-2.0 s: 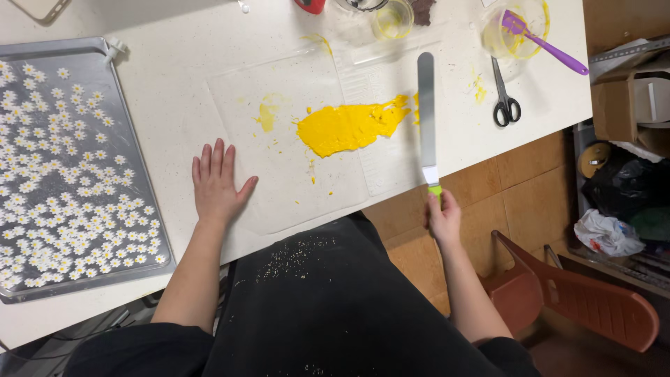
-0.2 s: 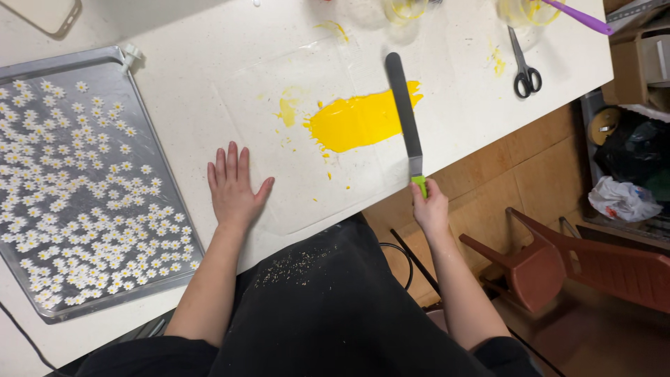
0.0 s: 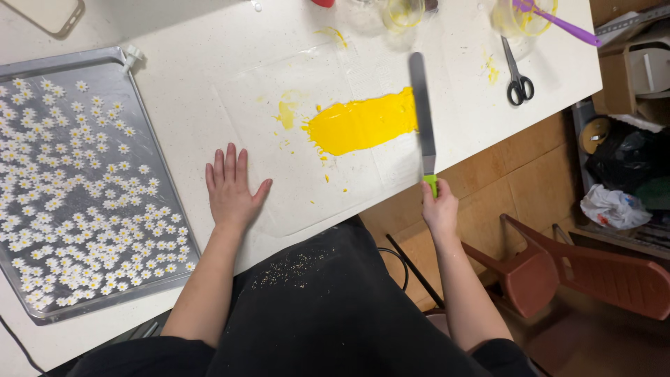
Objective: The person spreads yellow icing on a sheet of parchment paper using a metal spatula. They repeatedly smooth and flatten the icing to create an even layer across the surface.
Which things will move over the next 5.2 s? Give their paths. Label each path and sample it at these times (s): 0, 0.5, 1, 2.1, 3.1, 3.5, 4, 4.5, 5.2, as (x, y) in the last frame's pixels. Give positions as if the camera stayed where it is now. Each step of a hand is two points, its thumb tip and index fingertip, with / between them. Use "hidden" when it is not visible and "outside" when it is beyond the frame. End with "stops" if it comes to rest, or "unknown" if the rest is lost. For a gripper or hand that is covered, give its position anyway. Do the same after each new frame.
metal offset spatula with green handle: (425, 128) (341, 156) (387, 181) (353, 164) (350, 147) (387, 130) (430, 122) (471, 122) (398, 143)
right hand: (423, 182)/(428, 185) (360, 215)/(359, 212) (398, 238)/(398, 233) (372, 219)/(376, 217) (366, 199)/(374, 197) (392, 185)/(400, 187) (429, 177)/(436, 179) (453, 191)/(451, 193) (412, 197)/(412, 197)

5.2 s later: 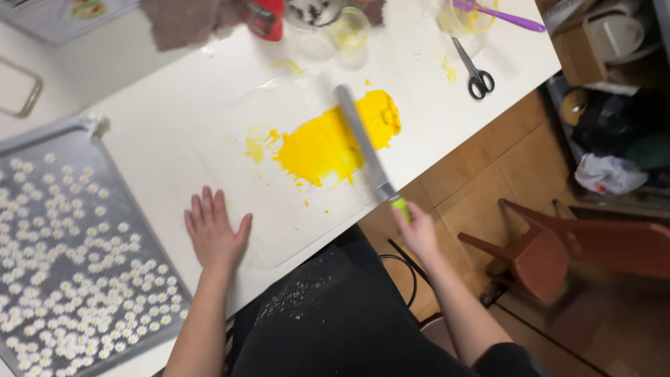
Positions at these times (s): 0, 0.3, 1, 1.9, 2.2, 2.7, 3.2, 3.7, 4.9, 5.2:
metal offset spatula with green handle: (373, 159) (346, 166) (371, 161) (343, 178) (371, 167) (373, 177) (389, 152) (364, 148) (325, 193) (314, 192)
translucent sheet with yellow icing: (319, 152) (319, 152) (313, 157) (297, 170) (299, 167) (300, 168) (317, 154) (312, 149) (314, 169) (313, 157)
left hand: (250, 217)/(218, 192) (246, 219)/(209, 198) (238, 231)/(203, 207) (238, 229)/(203, 207) (226, 234)/(195, 210) (372, 111)/(369, 107) (377, 95)/(373, 70) (377, 90)/(370, 68) (260, 200)/(245, 185) (274, 216)/(244, 190)
right hand: (394, 210)/(395, 209) (379, 213)/(382, 207) (408, 202)/(406, 201) (386, 220)/(382, 228) (403, 216)/(398, 221) (412, 216)/(412, 221) (423, 189)/(420, 193) (404, 184)/(398, 192) (358, 239)/(353, 245) (342, 243)/(348, 240)

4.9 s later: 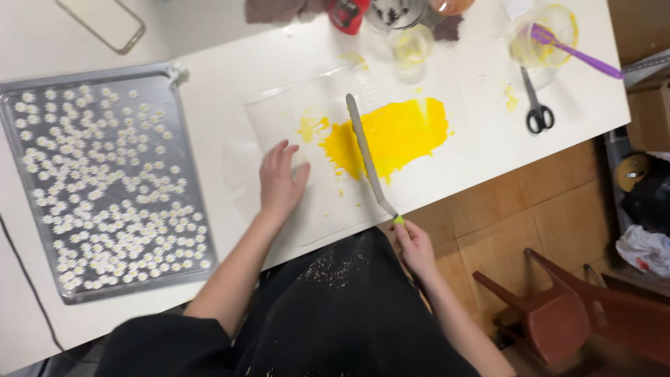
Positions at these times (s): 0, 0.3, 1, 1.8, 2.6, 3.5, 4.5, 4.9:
metal offset spatula with green handle: (372, 171) (361, 167) (407, 214) (354, 181) (422, 150) (452, 165) (451, 188) (475, 162)
translucent sheet with yellow icing: (368, 141) (368, 119) stops
left hand: (310, 162)/(297, 143) (318, 182)/(294, 149) (322, 181)/(297, 148) (320, 187)/(293, 167) stops
right hand: (397, 224)/(390, 229) (380, 224)/(386, 223) (438, 259)/(446, 258) (391, 229)/(391, 225) (446, 210)/(446, 208) (477, 221)/(477, 223) (489, 227)/(485, 229) (508, 215)/(501, 221)

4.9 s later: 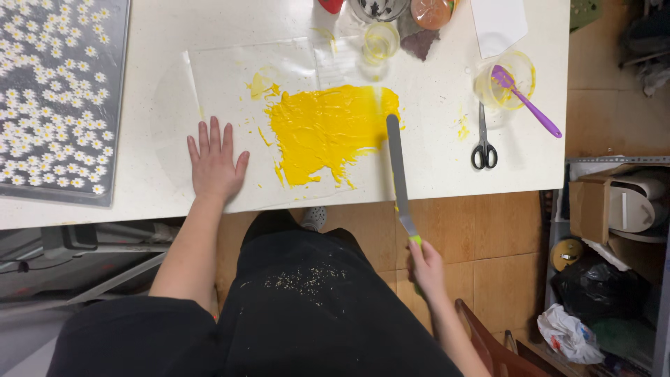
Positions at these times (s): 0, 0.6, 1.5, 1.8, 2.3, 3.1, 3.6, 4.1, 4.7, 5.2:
metal offset spatula with green handle: (400, 188) (377, 163) (380, 153) (405, 160) (402, 145) (403, 147) (384, 139) (391, 154) (403, 145) (412, 147)
left hand: (247, 154)/(228, 125) (245, 147)/(226, 117) (249, 139)/(237, 108) (401, 110)/(405, 92) (419, 132)/(429, 96) (479, 179)/(491, 156) (280, 150)/(281, 129) (254, 147)/(251, 118) (274, 134)/(261, 106) (401, 135)/(429, 177)
right hand: (414, 244)/(407, 250) (376, 216)/(371, 227) (382, 208)/(375, 218) (407, 208)/(405, 220) (412, 183)/(407, 197) (412, 203)/(406, 209) (377, 187)/(379, 202) (377, 206)/(380, 219) (394, 199)/(391, 211) (426, 203)/(424, 213)

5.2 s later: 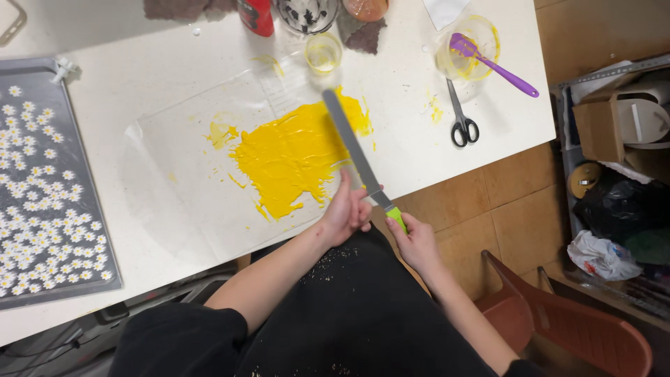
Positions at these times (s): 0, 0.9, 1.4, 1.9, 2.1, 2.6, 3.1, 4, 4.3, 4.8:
metal offset spatula with green handle: (362, 165) (393, 194) (382, 185) (367, 172) (368, 171) (365, 173) (391, 222) (373, 177) (334, 179) (322, 181)
left hand: (341, 166)/(386, 193) (311, 114)/(361, 138) (320, 106)/(343, 144) (326, 123)/(333, 150) (319, 135)/(323, 147) (213, 186)/(191, 172) (216, 191)/(182, 173) (213, 198)/(180, 174) stops
right hand: (389, 220)/(392, 226) (429, 238)/(435, 242) (414, 240)/(420, 227) (399, 222)/(403, 211) (399, 222)/(401, 216) (394, 225)/(397, 221) (413, 273)/(419, 273) (384, 235)/(388, 233) (356, 231)/(363, 232) (348, 234)/(354, 232)

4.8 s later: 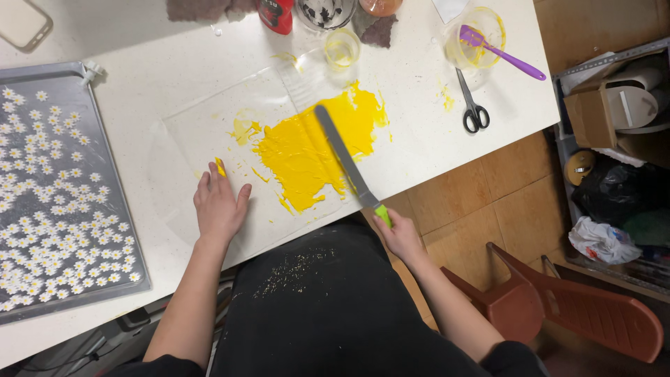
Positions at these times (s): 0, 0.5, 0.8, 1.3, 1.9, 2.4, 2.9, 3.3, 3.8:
metal offset spatula with green handle: (351, 170) (351, 170) (363, 169) (375, 166) (350, 167) (338, 176) (343, 181) (288, 180) (306, 171)
left hand: (249, 188)/(218, 164) (248, 187)/(217, 164) (247, 186)/(216, 165) (246, 186)/(214, 164) (243, 188)/(213, 166) (241, 189)/(211, 169) (239, 192)/(210, 171) stops
right hand: (379, 218)/(383, 217) (382, 217)/(384, 214) (387, 217)/(390, 214) (393, 216)/(396, 215) (381, 213)/(384, 210) (373, 223)/(376, 219) (371, 227)/(374, 220) (325, 225)/(332, 220) (330, 218)/(340, 215)

